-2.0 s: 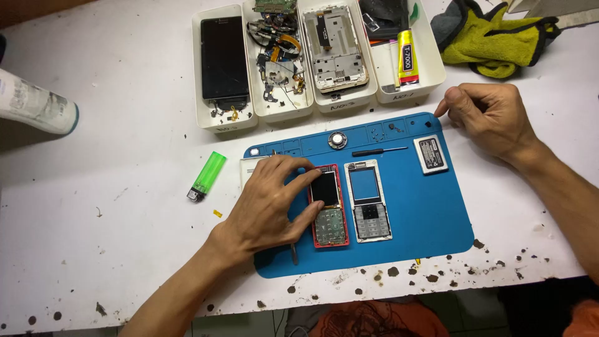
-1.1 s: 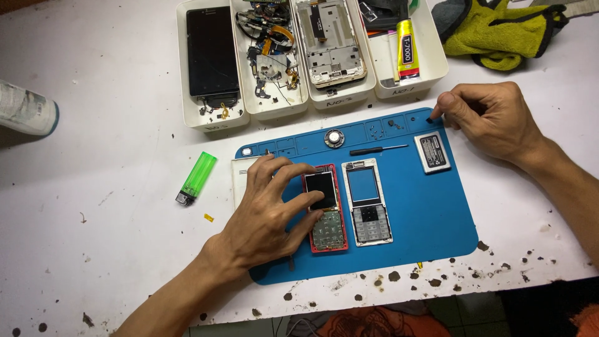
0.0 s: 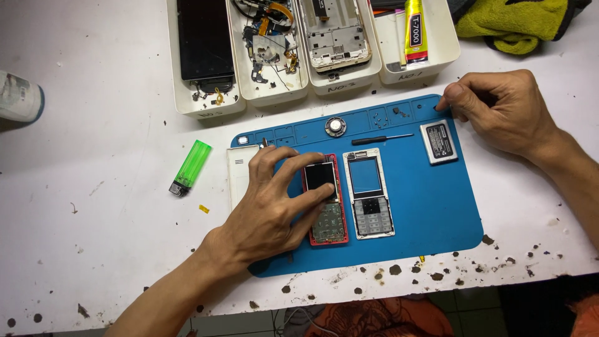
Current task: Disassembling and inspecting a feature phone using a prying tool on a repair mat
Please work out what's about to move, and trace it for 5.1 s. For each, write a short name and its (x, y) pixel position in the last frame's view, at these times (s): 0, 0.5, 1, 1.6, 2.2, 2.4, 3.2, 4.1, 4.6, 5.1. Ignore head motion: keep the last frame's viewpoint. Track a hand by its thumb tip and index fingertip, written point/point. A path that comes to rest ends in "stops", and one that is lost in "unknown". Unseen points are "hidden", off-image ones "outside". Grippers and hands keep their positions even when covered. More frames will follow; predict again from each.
left hand: (325, 204)/(331, 188) (314, 226)/(334, 189) (316, 214)/(334, 194) (294, 182)/(281, 178) (304, 205)/(305, 163) (304, 203)/(303, 164) (275, 159)/(271, 156) (275, 160)/(276, 153) (312, 202)/(314, 163) (326, 208)/(330, 166)
right hand: (447, 94)/(442, 108) (448, 92)/(443, 107) (448, 92)/(443, 106) (449, 91)/(445, 107) (450, 94)/(444, 106) (450, 94)/(444, 105) (454, 90)/(454, 93) (450, 95)/(451, 88) stops

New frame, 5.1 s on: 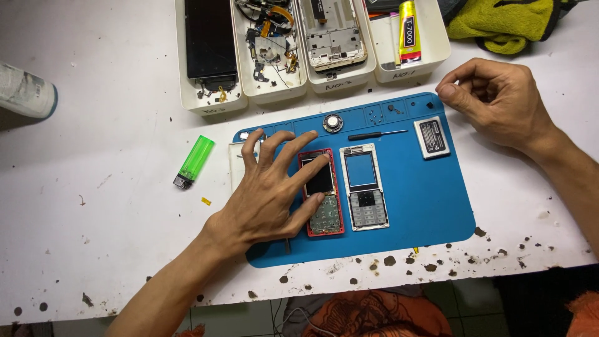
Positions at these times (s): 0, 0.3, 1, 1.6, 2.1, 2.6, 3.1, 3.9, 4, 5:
phone battery: (431, 137) (431, 137) (431, 137) (431, 137) (431, 137) (431, 137) (432, 141) (431, 155) stops
left hand: (323, 198)/(327, 158) (325, 195)/(330, 164) (297, 174)/(292, 170) (255, 138)/(255, 135) (259, 141)/(254, 148) (284, 171)/(281, 136) (263, 146)/(264, 133) (266, 146)/(261, 148) (268, 148)/(263, 149) (269, 148)/(267, 147)
right hand: (441, 93)/(442, 89) (440, 94)/(442, 90) (440, 96)/(443, 90) (442, 90)/(444, 90) (447, 87)/(446, 87) (446, 171)/(423, 98) (442, 171)/(425, 104) (437, 155)/(432, 115) (437, 150)/(437, 118) (439, 148)/(441, 120)

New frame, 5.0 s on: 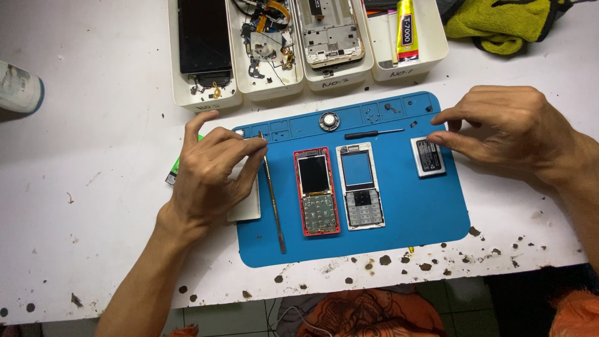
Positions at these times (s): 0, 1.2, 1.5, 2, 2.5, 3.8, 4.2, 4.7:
right hand: (435, 148)/(438, 120) (433, 148)/(435, 124) (433, 148)/(435, 124) (432, 147)/(435, 125) (417, 161)/(418, 141) (367, 240)/(330, 135) (366, 238)/(329, 133) (371, 238)/(334, 158)

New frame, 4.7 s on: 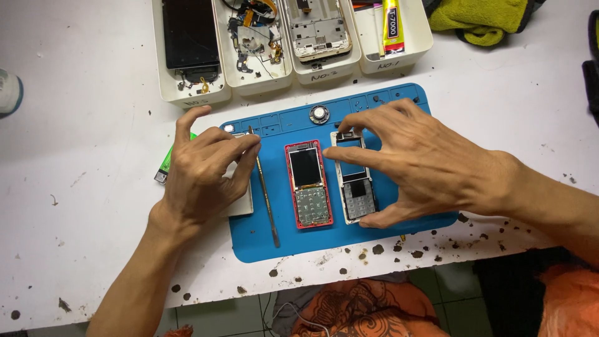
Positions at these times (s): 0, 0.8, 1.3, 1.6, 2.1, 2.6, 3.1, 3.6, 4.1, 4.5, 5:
white phone front cover with keypad: (354, 178) (364, 180) (358, 177) (356, 175) (355, 174) (356, 175) (358, 176) (357, 174) (357, 158) (369, 141) (373, 122)
left hand: (258, 141)/(257, 143) (259, 140)/(256, 143) (258, 139)/(256, 143) (259, 140)/(256, 143) (258, 141)/(257, 143) (258, 139)/(256, 143) (269, 153)/(264, 144) (275, 160)/(273, 148) (277, 159)/(274, 149) (288, 168)/(288, 152) (318, 235)/(323, 148)
right hand: (363, 228)/(325, 151) (384, 234)/(356, 153) (377, 229)/(356, 150) (374, 228)/(355, 147) (372, 227)/(354, 148) (376, 232)/(353, 148) (376, 229)/(358, 150) (377, 224)/(358, 149) (390, 186)/(375, 179) (398, 149)/(402, 141) (415, 109)/(411, 102)

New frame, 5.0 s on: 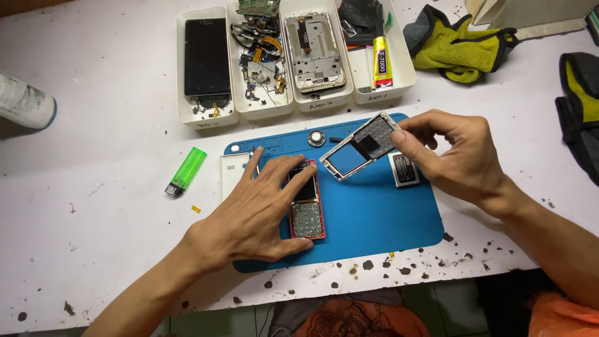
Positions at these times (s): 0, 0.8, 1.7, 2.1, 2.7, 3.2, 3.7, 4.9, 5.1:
white phone front cover with keypad: (361, 147) (352, 154) (348, 194) (340, 216) (336, 208) (334, 209) (335, 211) (342, 223) (342, 219)
red phone body with screen: (306, 200) (277, 182) (280, 175) stops
left hand: (311, 248)/(317, 168) (280, 230)/(293, 144) (337, 211)/(337, 189) (345, 242)/(357, 206) (347, 232)/(350, 199) (346, 232)/(350, 198) (344, 233)/(357, 197) (328, 200)/(354, 192) (332, 200)/(356, 192)
right hand: (396, 137)/(393, 130) (391, 173)/(388, 158) (388, 207)/(383, 191) (377, 215)/(375, 203) (378, 204)/(371, 191) (373, 199)/(370, 187) (375, 206)/(370, 193) (371, 178)/(362, 192) (369, 177)/(362, 191)

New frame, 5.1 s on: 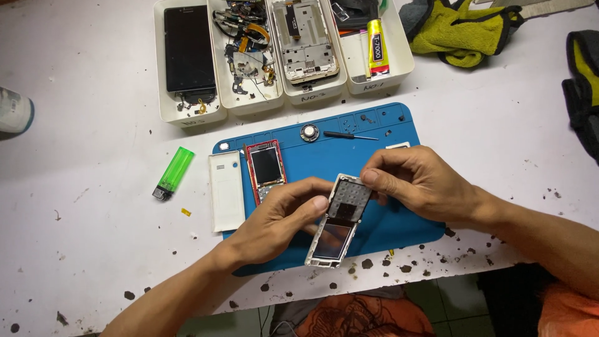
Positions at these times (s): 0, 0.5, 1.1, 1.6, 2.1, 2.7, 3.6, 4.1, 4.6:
white phone front cover with keypad: (339, 221) (336, 207) (329, 195) (330, 186) (333, 185) (335, 185) (331, 187) stops
red phone body with screen: (268, 181) (268, 181) (268, 181) (268, 181) (268, 181) (268, 181) (268, 181) (260, 206) (259, 211)
metal prying tool: (250, 180) (250, 180) (250, 180) (250, 180) (250, 180) (250, 180) (247, 198) (244, 203) (237, 217)
left hand: (327, 201)/(353, 191) (332, 215)/(344, 181) (308, 181)/(324, 168) (297, 173)/(299, 145) (311, 192)/(322, 157) (316, 200)/(313, 167) (273, 237)/(260, 247) (262, 240)/(259, 252) (251, 255)/(251, 268)
right hand: (367, 174)/(360, 189) (374, 174)/(349, 160) (367, 192)/(347, 170) (362, 197)/(350, 182) (363, 176)/(354, 170) (369, 164)/(360, 161) (358, 172)/(353, 155) (276, 241)/(246, 148) (284, 206)/(270, 165)

